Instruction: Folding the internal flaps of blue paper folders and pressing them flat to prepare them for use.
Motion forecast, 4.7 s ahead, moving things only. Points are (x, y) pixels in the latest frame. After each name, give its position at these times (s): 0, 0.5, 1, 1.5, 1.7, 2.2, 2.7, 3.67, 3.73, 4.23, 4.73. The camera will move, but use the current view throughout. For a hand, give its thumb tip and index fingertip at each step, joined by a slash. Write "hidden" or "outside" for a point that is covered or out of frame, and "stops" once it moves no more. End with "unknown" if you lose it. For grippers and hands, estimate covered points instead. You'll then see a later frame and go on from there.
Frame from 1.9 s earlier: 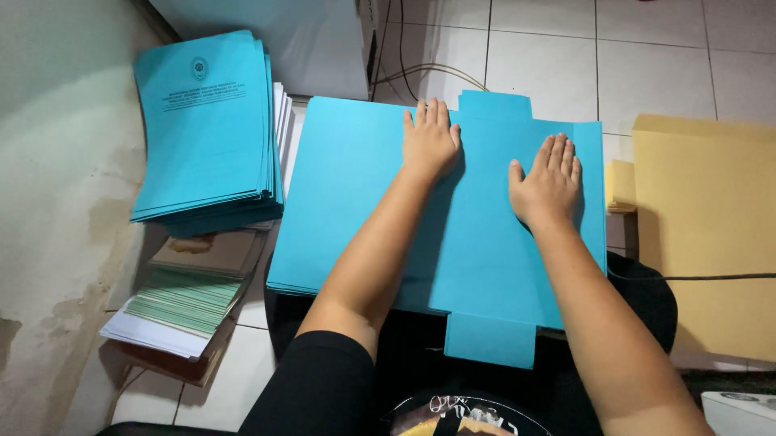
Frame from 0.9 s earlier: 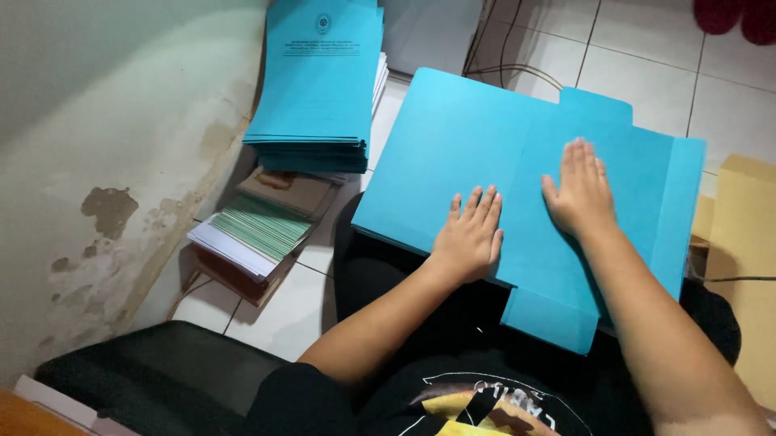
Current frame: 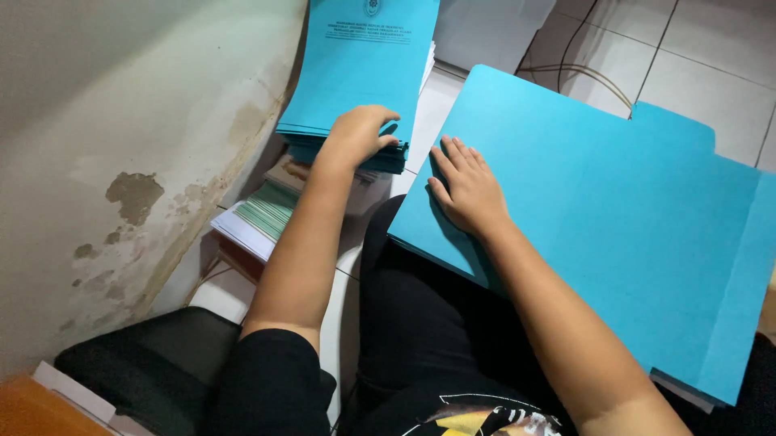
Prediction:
blue paper folder: (361, 58) (363, 62) (362, 58) (364, 57) (387, 86) (407, 71) (653, 240) (628, 234) (628, 233) (625, 233) (631, 232)
left hand: (393, 138)/(396, 115) (392, 134)/(395, 118) (393, 135)/(397, 113) (396, 106)/(397, 103) (432, 141)/(423, 97) (411, 134)/(440, 98) (606, 362)/(644, 327) (549, 233)/(564, 196) stops
right hand: (429, 179)/(433, 148) (429, 180)/(435, 149) (429, 178)/(434, 147) (432, 175)/(436, 146) (433, 176)/(436, 152) (492, 131)/(463, 123) (690, 290)/(701, 269) (638, 434)/(636, 364) outside/(619, 383) outside/(637, 391) unknown

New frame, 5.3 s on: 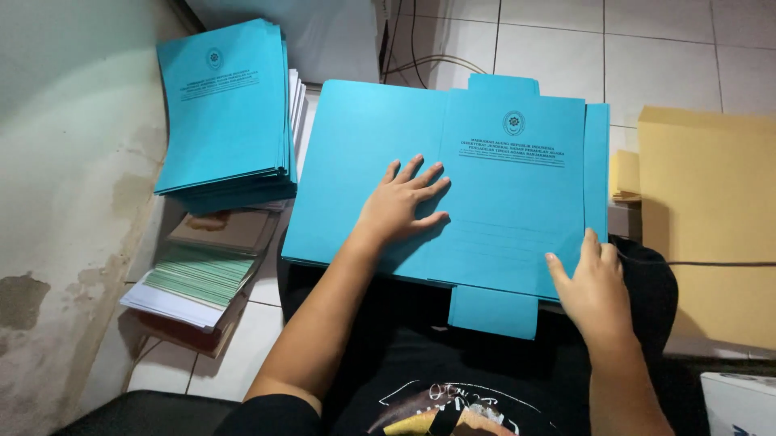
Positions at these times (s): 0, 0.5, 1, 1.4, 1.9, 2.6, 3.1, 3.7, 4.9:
blue paper folder: (509, 194) (519, 194) (521, 187) (492, 190) (453, 185) (447, 186) (448, 189) (450, 190) (442, 193)
left hand: (446, 216)/(446, 179) (448, 222)/(447, 178) (445, 217)/(446, 177) (442, 215)/(445, 182) (249, 138)/(326, 116) (326, 200)/(306, 176) (457, 172)/(455, 146) (457, 174)/(453, 145) (467, 174)/(449, 140)
right hand: (554, 259)/(595, 233) (588, 239)/(588, 214) (513, 239)/(515, 220) (460, 263)/(462, 263) (433, 273)/(431, 225) (433, 264)/(437, 224) (445, 250)/(455, 217) (525, 236)/(553, 205) (545, 130)/(565, 106)

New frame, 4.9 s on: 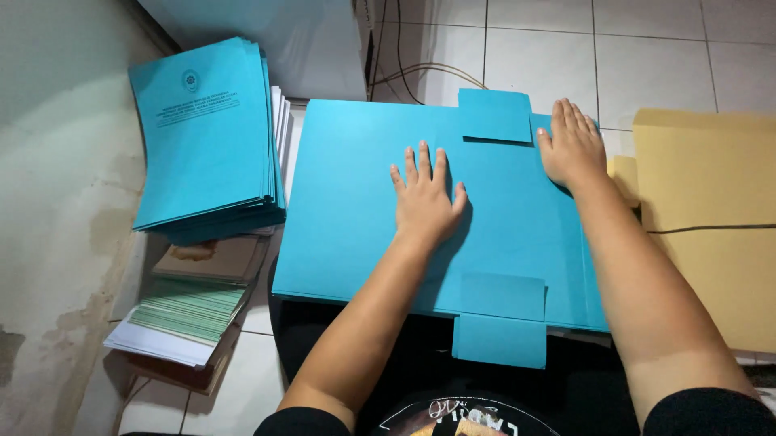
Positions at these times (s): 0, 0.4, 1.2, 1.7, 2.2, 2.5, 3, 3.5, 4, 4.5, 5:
left hand: (460, 187)/(440, 152) (460, 185)/(438, 150) (457, 184)/(440, 147) (458, 184)/(438, 148) (458, 193)/(436, 155) (459, 192)/(437, 154) (462, 189)/(437, 153) (454, 294)/(446, 252) (458, 137)/(439, 108) (453, 149)/(432, 119) (440, 212)/(427, 179)
right hand: (538, 132)/(558, 106) (532, 176)/(545, 140) (458, 335)/(451, 255) (473, 248)/(481, 201) (466, 135)/(488, 110) (452, 121)/(472, 117) (538, 171)/(572, 145) (535, 183)/(571, 154) (539, 182)/(578, 151) (535, 184)/(574, 153) (501, 224)/(526, 185)

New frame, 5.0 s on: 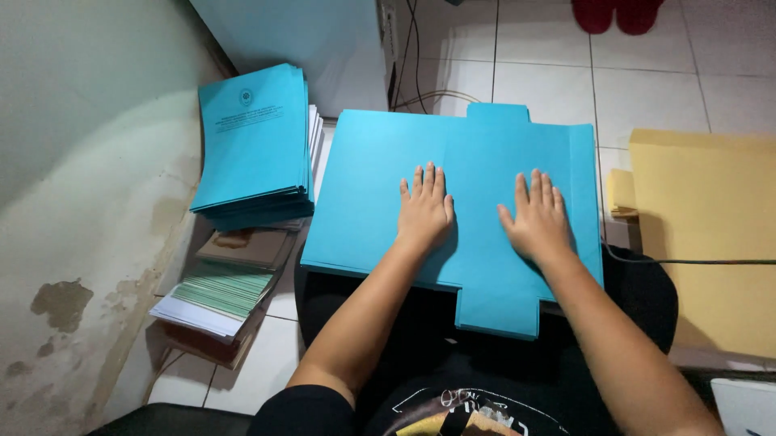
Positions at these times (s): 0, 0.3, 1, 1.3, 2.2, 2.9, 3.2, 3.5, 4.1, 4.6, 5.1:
blue paper folder: (451, 200) (449, 204) (456, 206) (457, 207) (451, 211) (450, 195) (456, 203) (375, 188) stops
blue paper folder: (249, 138) (249, 138) (249, 138) (249, 138) (249, 138) (249, 138) (249, 138) (249, 138) (246, 132) (246, 131) (262, 146)
left hand: (449, 197)/(439, 171) (445, 200)/(435, 173) (451, 201)/(443, 173) (449, 202)/(434, 174) (459, 131)/(447, 112) (448, 261)/(449, 224) (421, 254)/(424, 231) (302, 181)/(293, 168) (291, 181)/(287, 164) (288, 177)/(288, 171) (297, 204)/(305, 172)
right hand: (501, 210)/(523, 179) (487, 261)/(504, 224) (448, 140)/(470, 121) (490, 148)/(521, 128) (529, 167)/(566, 150) (521, 159)/(559, 136) (410, 198)/(423, 161) (355, 212)/(363, 179) (333, 219)/(336, 187) stops

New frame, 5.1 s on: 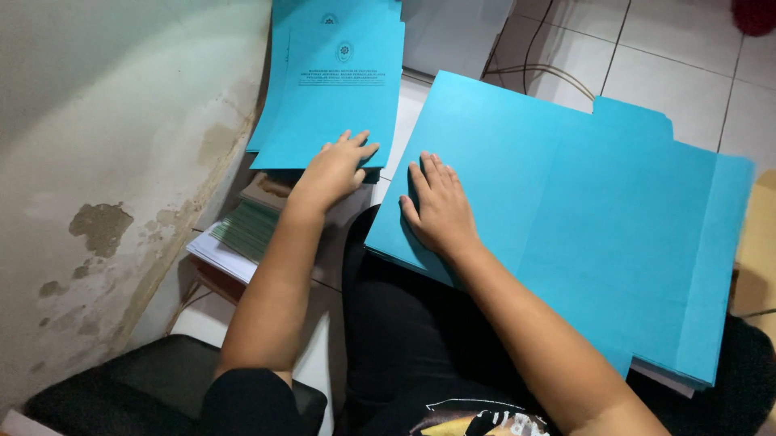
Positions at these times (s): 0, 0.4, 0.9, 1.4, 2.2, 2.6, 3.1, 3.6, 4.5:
blue paper folder: (333, 97) (503, 141) (606, 220) (592, 231) (595, 231) (596, 228) (594, 227) (600, 228) (570, 216)
left hand: (361, 173)/(377, 140) (545, 270)/(574, 253) (526, 210)/(536, 186) (530, 229)/(534, 183) (532, 237)/(535, 188) (533, 238)/(535, 189) (530, 247)/(537, 188) (529, 248)/(536, 189) (504, 212)/(529, 186)
right hand: (401, 196)/(411, 163) (584, 180)/(556, 164) (644, 260)/(668, 246) (638, 260)/(692, 230) (649, 264)/(692, 230) (653, 265)/(693, 230) (653, 266)/(681, 243) (670, 274)/(693, 257) (534, 239)/(543, 206)

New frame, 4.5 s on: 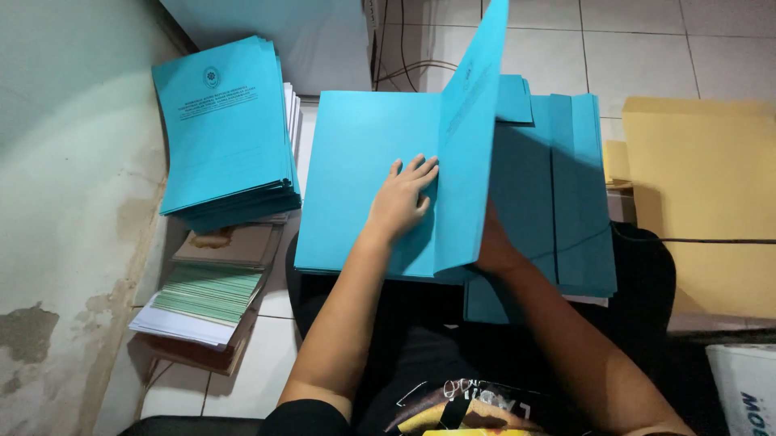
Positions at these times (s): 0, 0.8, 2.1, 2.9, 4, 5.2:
blue paper folder: (479, 182) (436, 187) (436, 190) (442, 193) (442, 193) (439, 199)
left hand: (420, 196)/(434, 165) (299, 213)/(294, 209) (456, 173)/(449, 144) (458, 171)/(445, 141) (459, 172)/(446, 140) (460, 177)/(440, 143)
right hand: (446, 215)/(448, 181) (419, 246)/(425, 196) (524, 178)/(550, 149) (535, 191)/(545, 157) (485, 169)/(521, 138) (528, 144)/(554, 121)

